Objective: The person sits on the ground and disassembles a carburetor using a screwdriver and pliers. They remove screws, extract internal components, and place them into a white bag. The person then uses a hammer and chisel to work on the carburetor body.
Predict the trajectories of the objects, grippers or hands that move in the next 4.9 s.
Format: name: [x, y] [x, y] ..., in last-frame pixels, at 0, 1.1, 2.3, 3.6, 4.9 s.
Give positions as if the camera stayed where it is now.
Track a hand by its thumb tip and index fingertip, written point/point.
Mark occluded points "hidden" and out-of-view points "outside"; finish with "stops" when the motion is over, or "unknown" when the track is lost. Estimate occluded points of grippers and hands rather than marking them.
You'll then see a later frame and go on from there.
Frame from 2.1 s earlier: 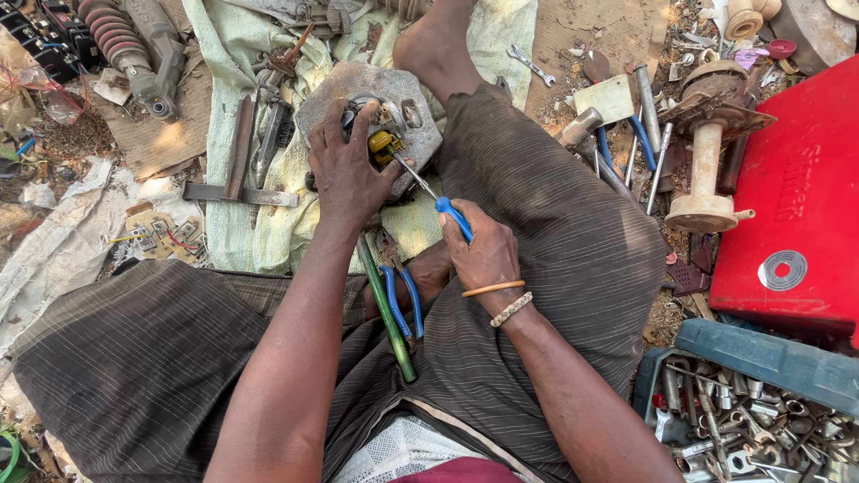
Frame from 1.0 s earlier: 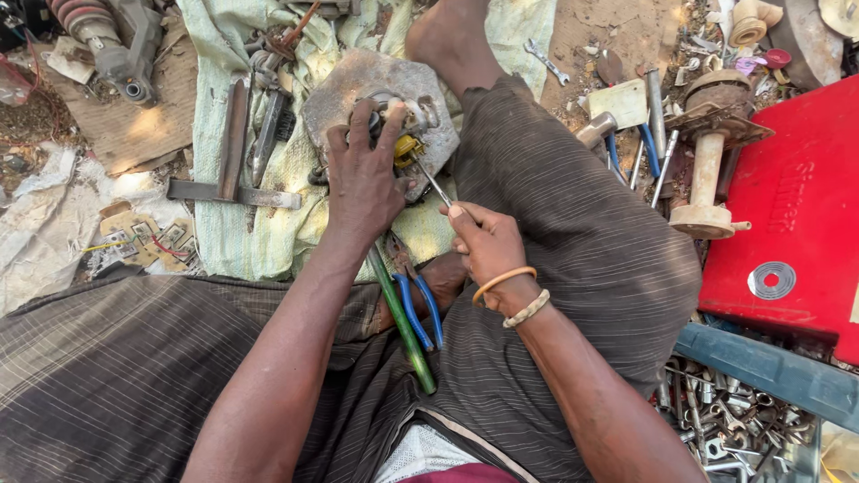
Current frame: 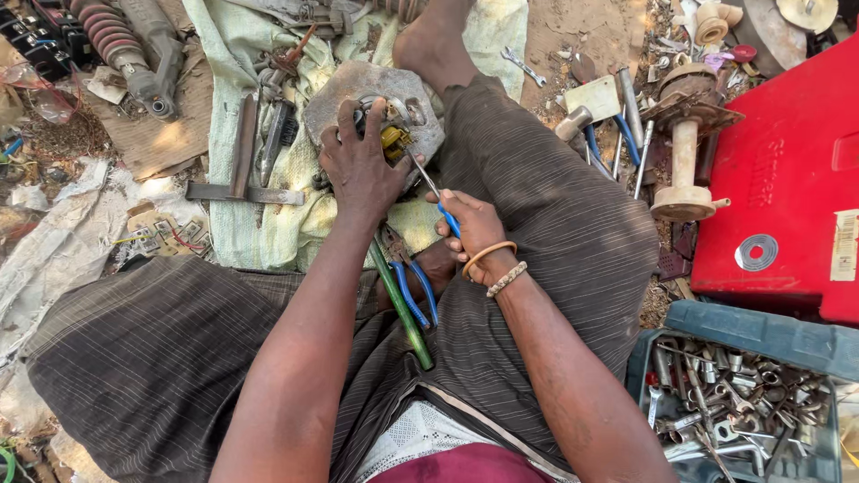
metal carburetor with yellow floats: [384, 134] [380, 140] [387, 136] [381, 163] [383, 173]
blue-handled screwdriver: [439, 201] [442, 200] [449, 190] [443, 232] [420, 245]
left hand: [420, 164]/[382, 104] [416, 166]/[382, 109] [413, 177]/[388, 109] [359, 174]/[352, 151] [381, 185]/[355, 167]
right hand: [446, 195]/[429, 198] [448, 191]/[430, 198] [443, 188]/[442, 177] [429, 219]/[436, 195] [403, 220]/[398, 200]

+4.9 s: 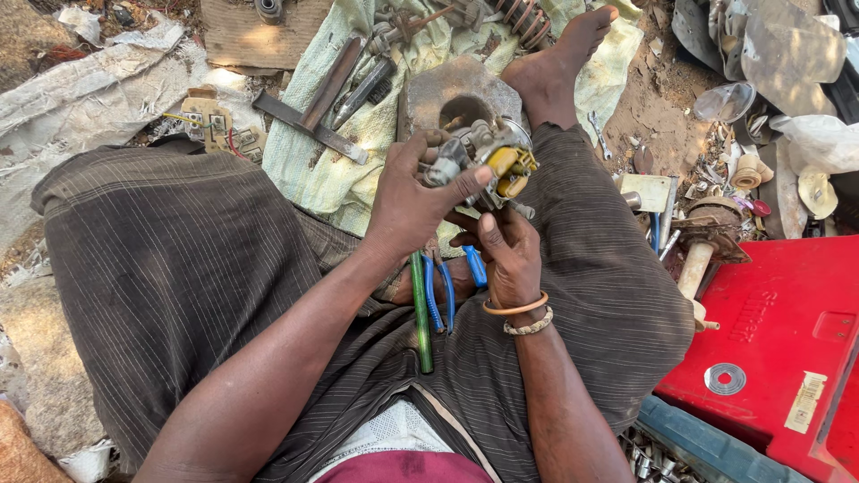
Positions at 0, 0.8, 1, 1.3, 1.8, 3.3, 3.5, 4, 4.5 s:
metal carburetor with yellow floats: [483, 164] [472, 136] [431, 115] [431, 125] [430, 127] [423, 119] [424, 117] [430, 123] [444, 150]
blue-handled screwdriver: [472, 255] [472, 255] [477, 240] [498, 244] [534, 205] [531, 258] stops
blue-handled pliers: [436, 272] [436, 272] [436, 272] [436, 272] [436, 272] [436, 272] [438, 273] [505, 292] [504, 261]
left hand: [489, 175]/[449, 144] [480, 180]/[450, 125] [447, 148]/[412, 105] [439, 162]/[418, 119] [438, 159]/[418, 112] [403, 128]/[393, 88] [395, 124]/[390, 85] [378, 105]/[400, 84] [401, 120]/[418, 117]
right hand: [486, 216]/[474, 194] [520, 204]/[527, 188] [485, 239]/[506, 232] [500, 249]/[513, 250] [514, 216]/[530, 201] [428, 305]/[444, 245] [446, 280]/[444, 269] [508, 317]/[481, 261] [499, 284]/[475, 246]

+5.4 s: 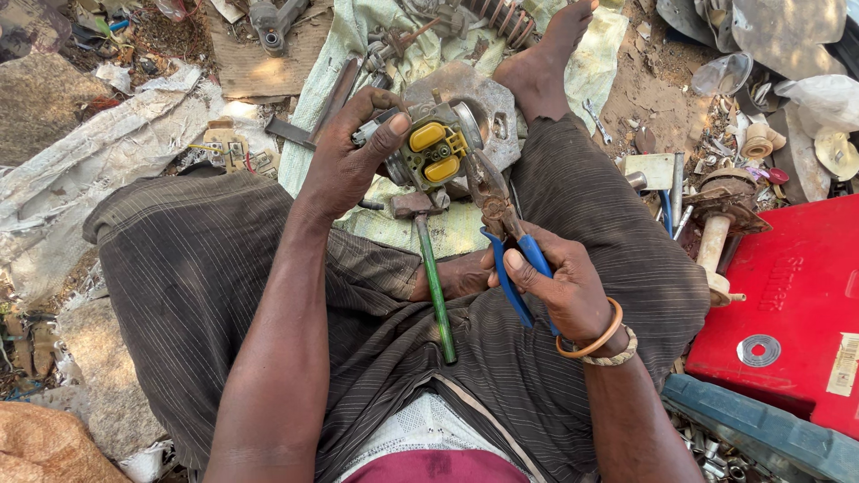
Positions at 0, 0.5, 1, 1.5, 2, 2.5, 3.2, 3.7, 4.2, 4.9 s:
metal carburetor with yellow floats: [427, 149] [426, 149] [421, 143] [416, 134] [414, 141] [414, 137] [417, 148] [414, 143] [405, 132] [358, 80]
blue-handled pliers: [503, 235] [503, 234] [539, 196] [699, 205] [499, 201] [495, 254] [486, 237] [489, 228] [489, 249] outside
left hand: [399, 125]/[405, 118] [411, 130]/[408, 114] [431, 152]/[411, 96] [426, 157]/[400, 98] [424, 152]/[397, 108] [392, 122]/[388, 112] [391, 119]/[392, 128] [395, 124]/[391, 125] [372, 98]/[378, 121] [308, 75]/[341, 98]
right hand: [508, 258]/[491, 240] [502, 256]/[489, 244] [566, 213]/[563, 154] [604, 197]/[665, 171] [512, 219]/[533, 179] [486, 265]/[475, 249] [488, 257]/[471, 231] [488, 252]/[481, 218] [490, 262]/[488, 226] outside

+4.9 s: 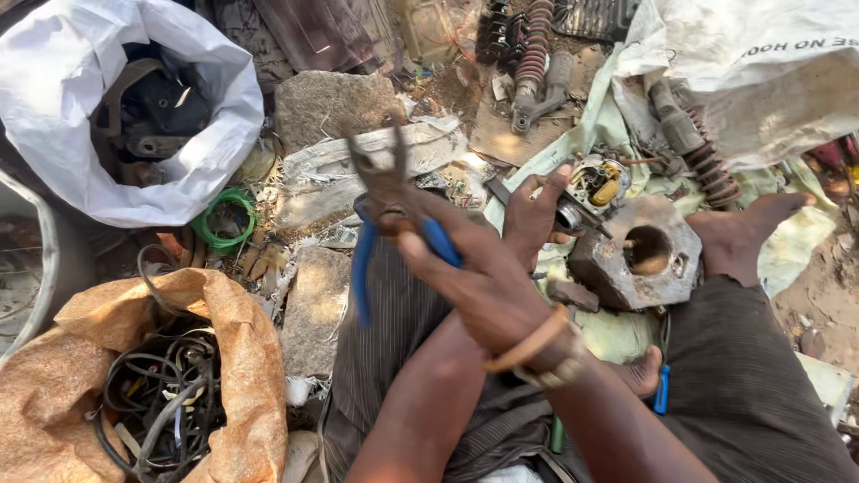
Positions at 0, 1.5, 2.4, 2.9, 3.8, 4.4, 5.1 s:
metal carburetor with yellow floats: [595, 185] [633, 200] [595, 199] [612, 198] [607, 202] [600, 216] [616, 225]
blue-handled screwdriver: [664, 366] hidden [648, 375] [697, 353] [685, 290] [653, 392] [641, 360]
blue-handled pliers: [393, 217] [707, 314] [554, 323] stops
left hand: [565, 169]/[566, 191] [636, 237]/[617, 201] [568, 182]/[565, 184] [604, 188]/[587, 186] [607, 191]/[589, 182] [571, 187]/[577, 195] [577, 200]/[600, 217]
right hand: [403, 239]/[389, 194] [673, 330]/[697, 298] [636, 388]/[656, 383] [694, 378]/[710, 369] [698, 314]/[713, 302] [637, 393]/[628, 401] [630, 373]/[623, 353]

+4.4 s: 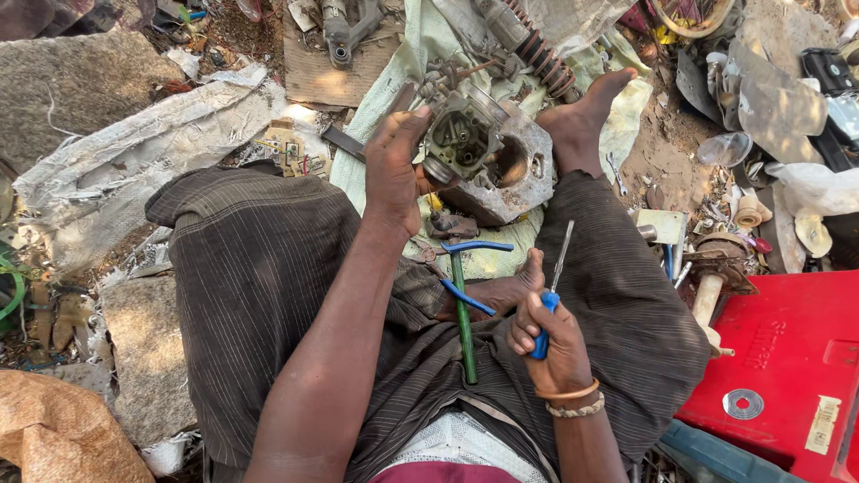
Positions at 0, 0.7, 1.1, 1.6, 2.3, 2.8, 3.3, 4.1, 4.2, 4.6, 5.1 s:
metal carburetor with yellow floats: [459, 137] [479, 140] [481, 145] [477, 155] [483, 166] [489, 172] [496, 170] [512, 149] [513, 155] [498, 150] [502, 154]
blue-handled screwdriver: [552, 294] [533, 275] [519, 275] [520, 285] [569, 254] [564, 249] [550, 251] [622, 233] [622, 229] [589, 229] [586, 230]
left hand: [418, 112]/[429, 119] [432, 124]/[461, 135] [446, 117]/[445, 141] [463, 131]/[447, 131] [477, 150]/[458, 150] [494, 176]/[479, 135] [502, 179]/[471, 134] [526, 124]/[508, 122] [523, 130]/[507, 125] [508, 125]/[499, 124] [512, 129]/[503, 130]
right hand: [540, 298]/[534, 307] [528, 289]/[518, 269] [536, 290]/[522, 270] [533, 300]/[523, 283] [554, 261]/[556, 259] [435, 311]/[453, 250] [532, 252]/[550, 258] [587, 248]/[590, 240] [586, 239]/[590, 231] [560, 241]/[559, 237] [559, 239]/[557, 237]

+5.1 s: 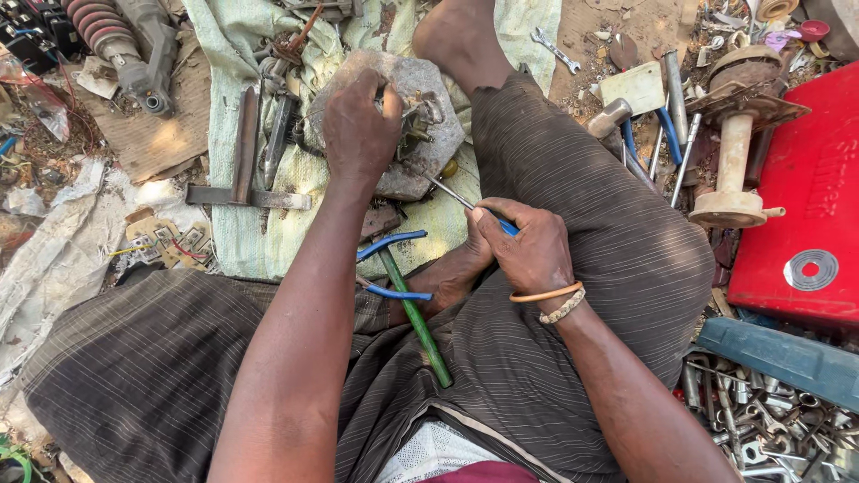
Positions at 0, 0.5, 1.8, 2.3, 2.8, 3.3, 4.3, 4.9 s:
metal carburetor with yellow floats: [396, 126] [396, 122] [402, 130] [406, 131] [403, 128] [409, 127] [384, 166] [382, 194]
blue-handled screwdriver: [481, 212] [464, 198] [463, 209] [471, 219] [468, 202] [471, 212] [501, 205] [487, 233]
left hand: [392, 93]/[382, 99] [392, 93]/[382, 106] [405, 98]/[395, 99] [402, 100]/[395, 102] [408, 95]/[399, 96] [403, 101]/[397, 105] [339, 112]/[350, 165] [335, 160]/[347, 209]
right hand: [476, 215]/[483, 205] [476, 199]/[461, 212] [471, 224]/[477, 210] [480, 215]/[459, 213] [469, 215]/[463, 186] [477, 214]/[465, 229] [502, 217]/[508, 197] [390, 253]/[421, 199]

